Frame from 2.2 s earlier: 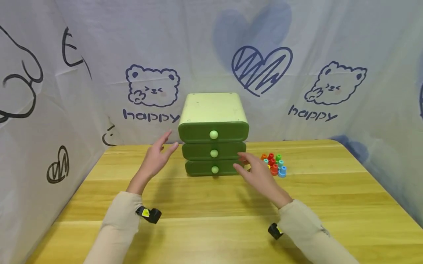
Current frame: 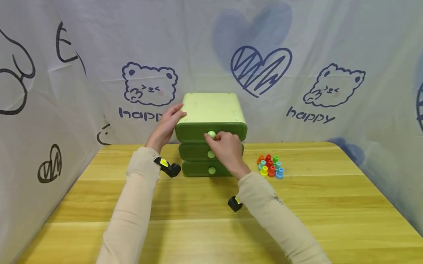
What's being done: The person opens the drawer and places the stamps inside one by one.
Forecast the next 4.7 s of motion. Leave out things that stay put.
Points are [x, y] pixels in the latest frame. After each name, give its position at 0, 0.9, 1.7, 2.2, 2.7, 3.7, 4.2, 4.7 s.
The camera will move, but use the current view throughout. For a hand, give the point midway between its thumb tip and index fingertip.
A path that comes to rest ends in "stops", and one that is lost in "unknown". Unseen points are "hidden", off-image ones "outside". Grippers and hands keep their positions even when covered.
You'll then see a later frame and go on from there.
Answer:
green drawer with round knob: [211, 131] [212, 139] [211, 146] [213, 151] [212, 156] [212, 162] stops
right hand: [208, 141] [211, 150] [211, 158] [210, 163] [210, 168] [213, 174] [249, 139] [268, 138]

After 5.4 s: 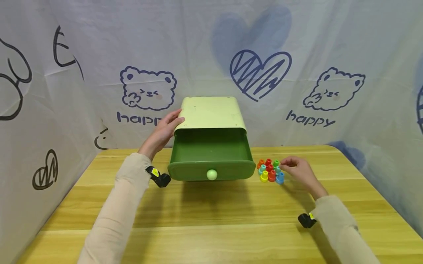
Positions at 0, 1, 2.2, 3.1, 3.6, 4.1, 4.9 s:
blue stamp: [280, 178] [280, 178] [268, 147] [246, 115] [220, 110] [201, 118] [193, 144]
right hand: [276, 163] [272, 175] [262, 143] [242, 115] [218, 111] [199, 119] [190, 143]

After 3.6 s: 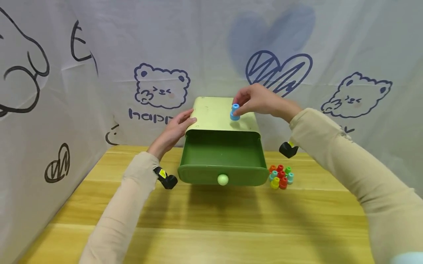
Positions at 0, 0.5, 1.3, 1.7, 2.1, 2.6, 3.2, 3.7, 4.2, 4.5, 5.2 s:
blue stamp: [235, 112] [215, 120] [205, 145] [207, 153] [210, 157] stops
right hand: [232, 113] [212, 120] [202, 144] [203, 152] [206, 155] [208, 154] [220, 148] [245, 136] [270, 142] [277, 153] [281, 171]

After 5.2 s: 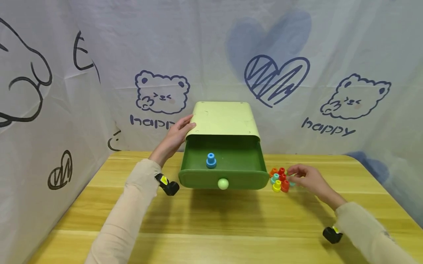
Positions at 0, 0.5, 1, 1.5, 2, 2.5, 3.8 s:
red stamp: [285, 187] [285, 187] [286, 189] [286, 189] [289, 186] [287, 173] [273, 150]
right hand: [282, 173] [280, 179] [280, 183] [280, 186] [283, 182] [280, 168] [269, 148]

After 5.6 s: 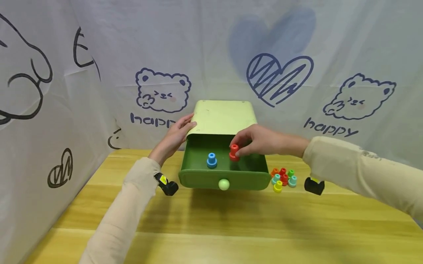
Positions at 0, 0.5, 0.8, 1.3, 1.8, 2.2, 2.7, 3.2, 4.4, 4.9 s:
red stamp: [234, 153] [229, 158] stops
right hand: [232, 152] [228, 157] [226, 158] [222, 158] [229, 153] [252, 141] [268, 152] [277, 168] [274, 183] [273, 186]

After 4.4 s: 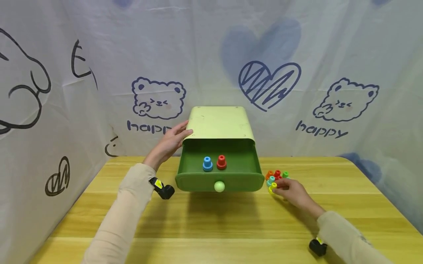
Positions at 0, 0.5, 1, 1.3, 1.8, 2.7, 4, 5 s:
yellow stamp: [273, 188] [273, 191] [276, 184] [276, 176] [274, 165] [268, 152] [245, 150] [234, 156]
right hand: [269, 185] [268, 187] [271, 179] [271, 172] [269, 162] [264, 150] [243, 150] [231, 154]

